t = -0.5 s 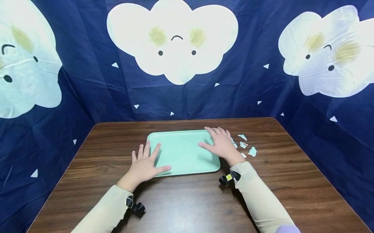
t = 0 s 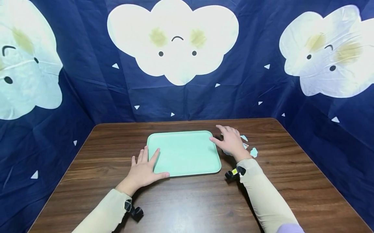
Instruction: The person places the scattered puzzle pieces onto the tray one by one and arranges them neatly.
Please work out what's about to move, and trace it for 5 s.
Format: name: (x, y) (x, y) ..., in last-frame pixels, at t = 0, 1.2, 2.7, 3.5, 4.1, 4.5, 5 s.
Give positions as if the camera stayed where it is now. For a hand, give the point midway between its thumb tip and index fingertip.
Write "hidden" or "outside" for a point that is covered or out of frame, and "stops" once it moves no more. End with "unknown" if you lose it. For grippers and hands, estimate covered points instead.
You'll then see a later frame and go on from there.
narrow pale blue puzzle piece: hidden (226, 135) (220, 134) (213, 131) (208, 133) (205, 135) (203, 136)
right hand: (208, 132) (221, 133) (215, 134) (207, 131) (200, 133) (199, 134) (197, 136)

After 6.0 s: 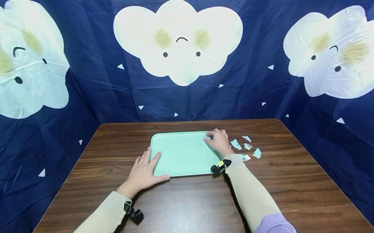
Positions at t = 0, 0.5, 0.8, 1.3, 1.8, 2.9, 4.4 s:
right hand: (200, 137) (202, 135) (207, 131) (223, 129) (238, 129) (244, 137) (241, 138)

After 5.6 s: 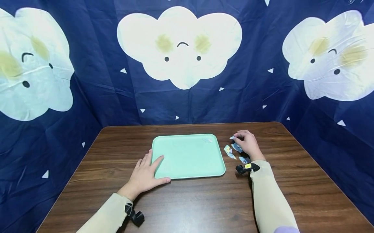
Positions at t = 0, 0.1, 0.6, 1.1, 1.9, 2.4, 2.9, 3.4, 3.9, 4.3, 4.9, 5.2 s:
small light blue puzzle piece: (233, 137) (231, 137) (224, 136) (219, 136) (212, 135) (206, 136) (202, 136) (199, 137) (198, 139) stops
right hand: (230, 138) (228, 137) (222, 136) (214, 135) (206, 134) (200, 135) (196, 136) (192, 138) (191, 141) stops

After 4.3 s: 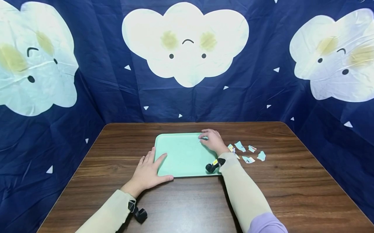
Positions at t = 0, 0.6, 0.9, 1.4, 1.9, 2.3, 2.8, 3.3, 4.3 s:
right hand: (194, 140) (193, 139) (192, 139) (192, 139) (199, 134) (215, 133) (235, 136) (242, 140) (248, 148)

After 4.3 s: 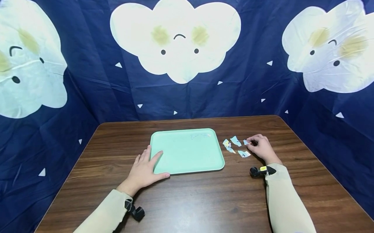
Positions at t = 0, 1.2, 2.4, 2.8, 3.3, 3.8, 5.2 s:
blue puzzle piece with red mark: (247, 142) (244, 140) (222, 135) (214, 134) (205, 135) (192, 134) (186, 138)
right hand: (243, 143) (240, 140) (219, 133) (211, 131) (199, 133) (187, 132) (182, 135)

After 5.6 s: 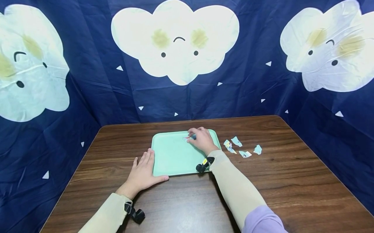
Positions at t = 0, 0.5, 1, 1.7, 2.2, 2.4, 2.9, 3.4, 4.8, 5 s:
wide blue and white puzzle piece: (245, 154) (245, 154) (245, 154) (245, 154) (245, 154) (245, 154) (245, 154) (245, 154) (240, 151) (237, 150)
right hand: (182, 137) (182, 135) (198, 133) (219, 134) (231, 139) (233, 142) (237, 148) (240, 154) (235, 152) (231, 151)

